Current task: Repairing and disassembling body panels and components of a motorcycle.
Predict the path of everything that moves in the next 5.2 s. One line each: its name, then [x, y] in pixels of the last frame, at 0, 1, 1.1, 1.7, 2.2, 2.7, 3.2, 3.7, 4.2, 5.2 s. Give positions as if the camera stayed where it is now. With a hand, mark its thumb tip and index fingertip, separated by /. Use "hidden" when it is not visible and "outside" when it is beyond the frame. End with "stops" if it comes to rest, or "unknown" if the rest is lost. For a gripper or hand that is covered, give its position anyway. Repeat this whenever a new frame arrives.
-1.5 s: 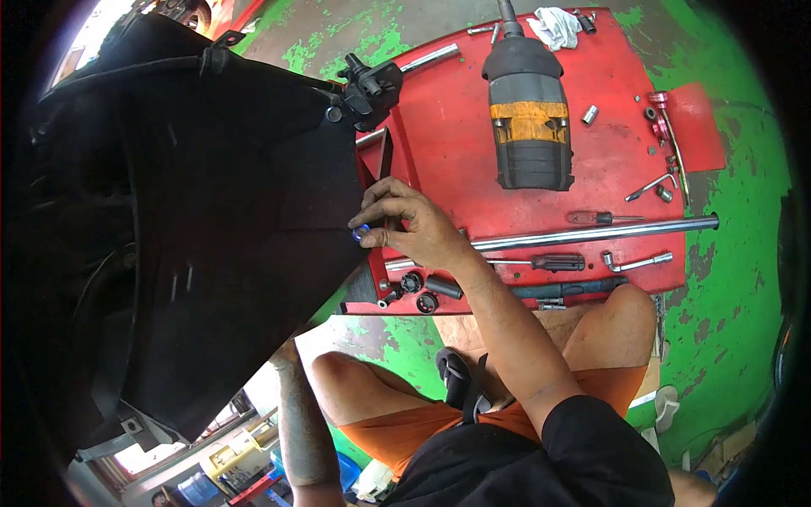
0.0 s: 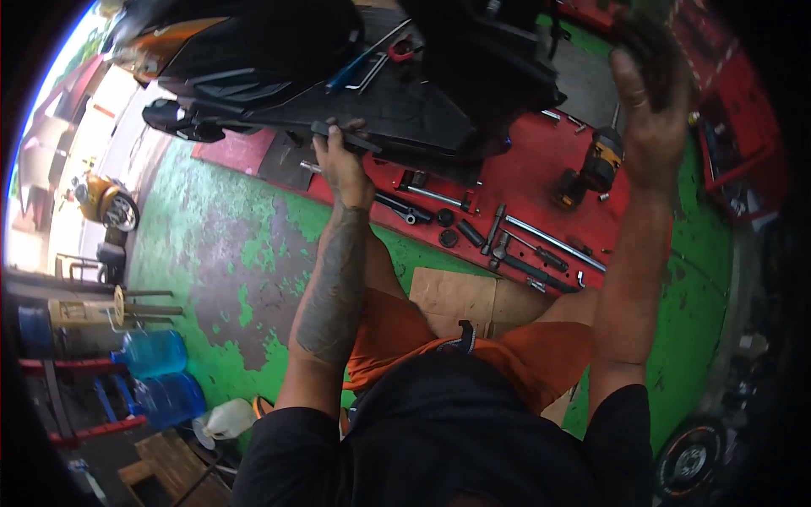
black and orange cordless impact wrench: [598, 165] [598, 165] [598, 165] [598, 165] [598, 165] [598, 165] [591, 170] [563, 250] [430, 304] [392, 278]
left hand: [336, 127]/[339, 117] [431, 156]/[441, 160] [428, 157]/[439, 160] [425, 160]/[439, 165] [401, 105]/[408, 85] [416, 216]/[414, 222] [453, 304]/[454, 287] [505, 291]/[516, 236] [416, 296]/[429, 258] [375, 262]/[377, 222]
right hand: [617, 59]/[642, 23] outside unknown

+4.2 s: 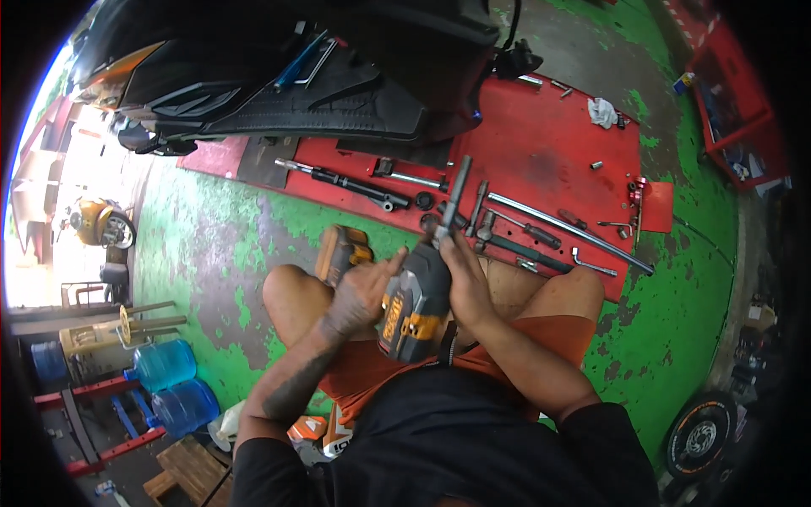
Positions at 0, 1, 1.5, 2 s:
black and orange cordless impact wrench: [408, 298] [369, 273] stops
left hand: [392, 291]/[400, 251] [348, 259]/[344, 218] [349, 261]/[344, 220] [343, 263]/[343, 226]
right hand: [448, 240]/[433, 225] [380, 184]/[367, 187] [406, 145]/[381, 144] [407, 146]/[382, 143]

